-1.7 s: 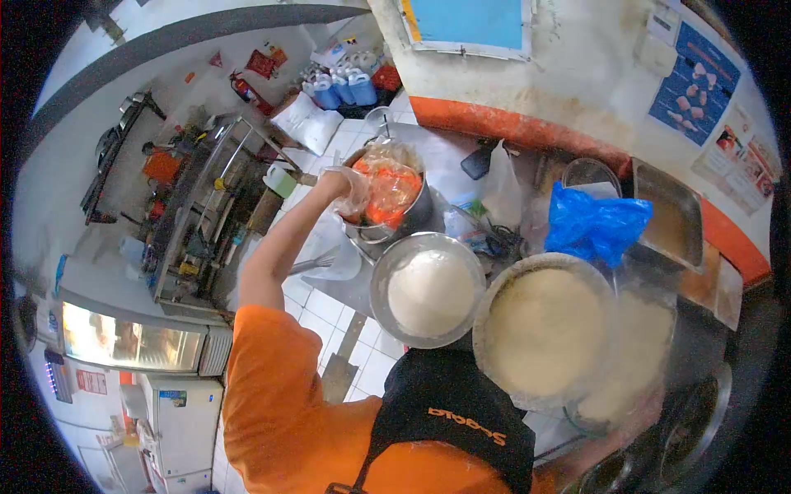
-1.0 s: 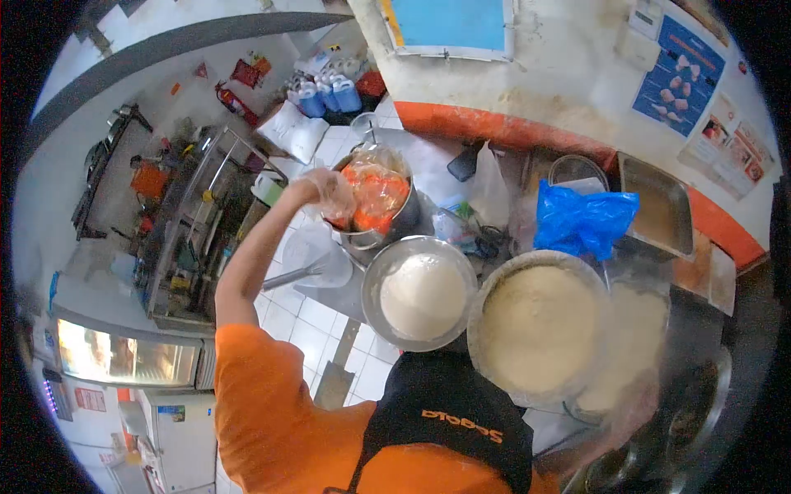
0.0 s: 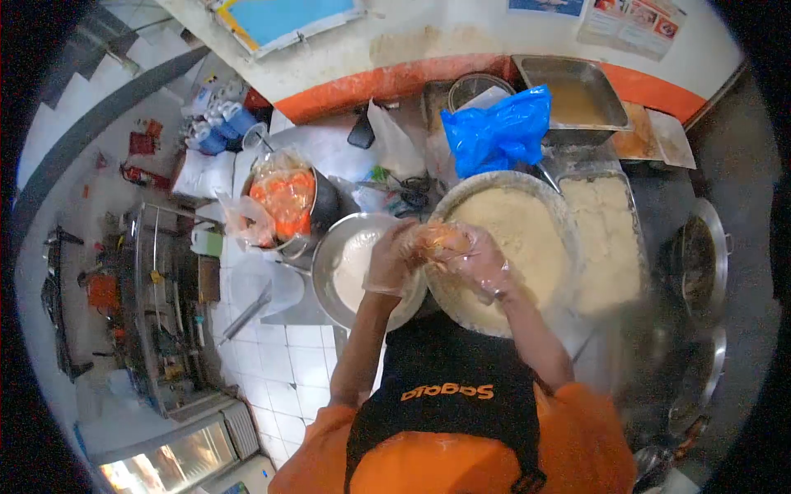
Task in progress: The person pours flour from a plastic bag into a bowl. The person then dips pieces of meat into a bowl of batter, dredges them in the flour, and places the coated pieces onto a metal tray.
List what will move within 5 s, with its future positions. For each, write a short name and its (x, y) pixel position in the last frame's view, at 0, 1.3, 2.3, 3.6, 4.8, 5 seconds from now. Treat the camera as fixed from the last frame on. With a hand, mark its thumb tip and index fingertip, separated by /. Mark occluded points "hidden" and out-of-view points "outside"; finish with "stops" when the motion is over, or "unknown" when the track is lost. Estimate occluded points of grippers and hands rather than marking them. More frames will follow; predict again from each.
piece of meat: (439, 240) (422, 253) (362, 264) (345, 279) (492, 250) (488, 249)
left hand: (417, 229)/(422, 221) (409, 246)/(410, 237) (358, 268)/(358, 263) (334, 277)/(338, 266) (468, 239)/(462, 228) (463, 229)/(459, 208)
right hand: (435, 254)/(433, 234) (429, 251)/(425, 226) (482, 216)/(473, 213) (467, 265)/(486, 204) (493, 272)/(510, 261) (486, 269)/(500, 257)

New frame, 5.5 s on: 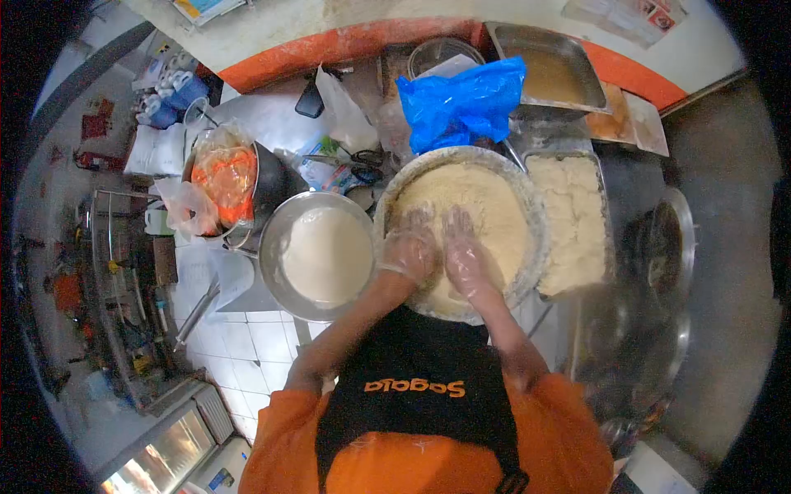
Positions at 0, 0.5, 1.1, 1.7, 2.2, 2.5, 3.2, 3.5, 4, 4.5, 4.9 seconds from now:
piece of meat: (435, 230) (443, 233) (453, 237) (449, 228) (480, 222) (543, 228) hidden hidden hidden hidden hidden
clear plastic bag: (188, 206) (188, 206) (188, 206) (188, 206) (188, 206) (188, 206) (188, 206) (188, 206) (194, 212) (196, 213) (163, 213)
left hand: (424, 246)/(428, 219) (405, 223)/(408, 202) (419, 233)/(419, 206) (436, 250)/(438, 218) (404, 258)/(409, 226) (380, 255)/(379, 221) (220, 262)/(205, 212) (153, 193)/(150, 181) (204, 215)/(201, 213) (206, 221)/(198, 222) (162, 213)/(156, 216)
right hand: (444, 243)/(446, 213) (452, 215)/(463, 205) (450, 264)/(470, 246) (463, 237)/(467, 223) (479, 222)/(492, 203) (544, 246)/(562, 221) (599, 258)/(603, 253) (599, 256)/(603, 246) (601, 245)/(605, 236) (599, 257)/(604, 244) (547, 190)/(549, 180)

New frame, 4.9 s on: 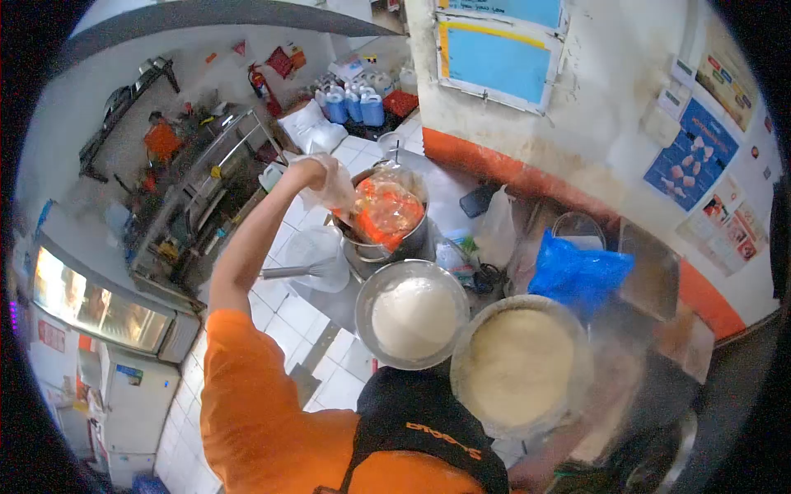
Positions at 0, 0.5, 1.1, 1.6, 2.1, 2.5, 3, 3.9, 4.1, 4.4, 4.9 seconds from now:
piece of meat: hidden (331, 176) (463, 255) (484, 330) (466, 330) (411, 310) (408, 314) (404, 299) (416, 306) (491, 322) (522, 351)
clear plastic bag: (331, 188) (333, 203) (358, 207) stops
left hand: (332, 188)/(324, 184) (340, 162)/(329, 159) (446, 241)/(449, 231) (481, 328)/(483, 318) (447, 313)/(450, 308) (414, 300)/(411, 302) (406, 308)/(408, 305) (404, 290)/(403, 288) (411, 295)/(410, 291) (489, 316)/(486, 308) (509, 330)/(504, 318)
right hand: (600, 361)/(605, 355) (565, 343)/(568, 335) (518, 336)/(528, 312) (482, 337)/(481, 329) (498, 329)/(490, 336) (529, 366)/(534, 345) (494, 371)/(542, 324) (496, 363)/(519, 331) (493, 357)/(519, 326) (490, 371)/(512, 350) (511, 372)/(538, 365)

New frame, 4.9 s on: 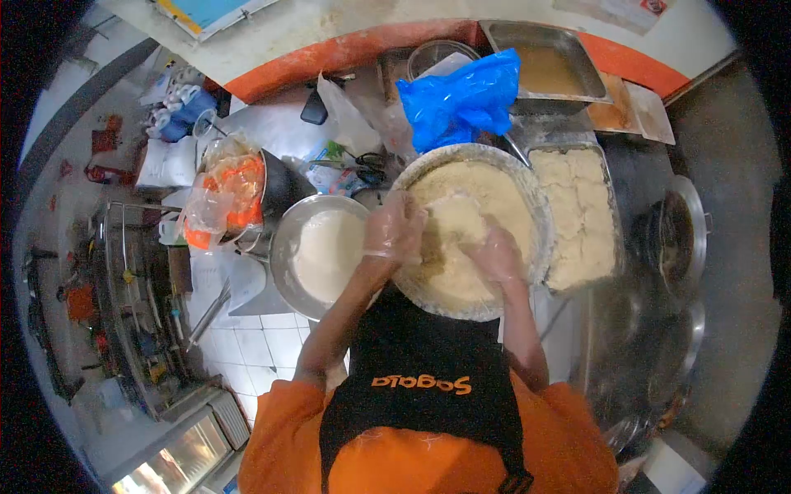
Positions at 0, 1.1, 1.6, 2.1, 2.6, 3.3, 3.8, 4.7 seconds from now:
piece of meat: (454, 220) hidden (461, 229) (460, 229) (481, 234) (552, 194) hidden hidden
clear plastic bag: (206, 212) (206, 212) (206, 212) (206, 212) (206, 212) (206, 212) (206, 212) (154, 201)
left hand: (419, 211)/(407, 202) (417, 249)/(418, 214) (419, 240)/(419, 203) (442, 239)/(445, 212) (405, 272)/(419, 238) (391, 290)/(390, 246) (365, 302)/(349, 260) (149, 221)/(148, 204)
right hand: (459, 247)/(485, 220) (458, 217)/(473, 197) (463, 261)/(482, 233) (461, 253)/(472, 243) (481, 222)/(493, 211) (563, 199)/(575, 186) (608, 203)/(614, 190) (493, 276)/(506, 259)

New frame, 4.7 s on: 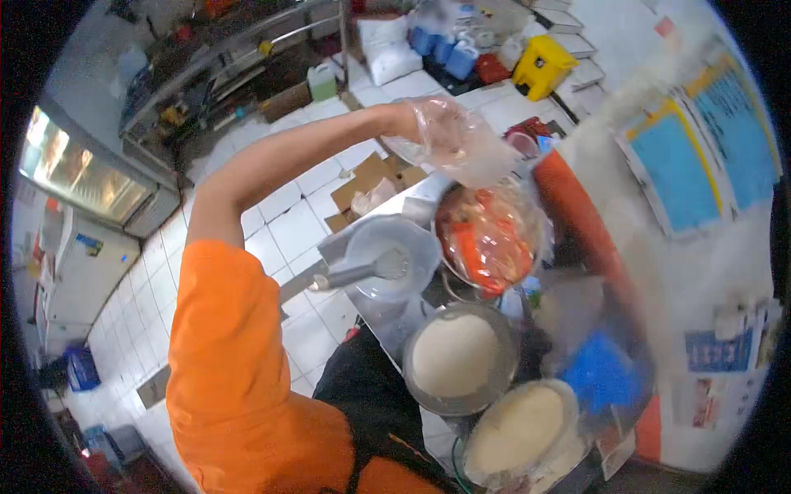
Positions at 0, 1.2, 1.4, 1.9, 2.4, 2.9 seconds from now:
clear plastic bag: (476, 151) (593, 338) (636, 383) (595, 368) (613, 368) (613, 368)
black-handled scissors: (537, 338) (537, 338) (537, 338) (537, 338) (543, 350) (549, 365)
left hand: (456, 155)/(468, 137) (565, 330)/(594, 313) (596, 336)/(629, 308) (519, 239)/(533, 213) (533, 255)/(539, 230) (520, 249)/(519, 230)
right hand: (520, 475)/(528, 471) (563, 356)/(600, 345) (620, 394)/(628, 391) (592, 380)/(590, 373) (548, 352)/(546, 350) (560, 379)/(565, 373)

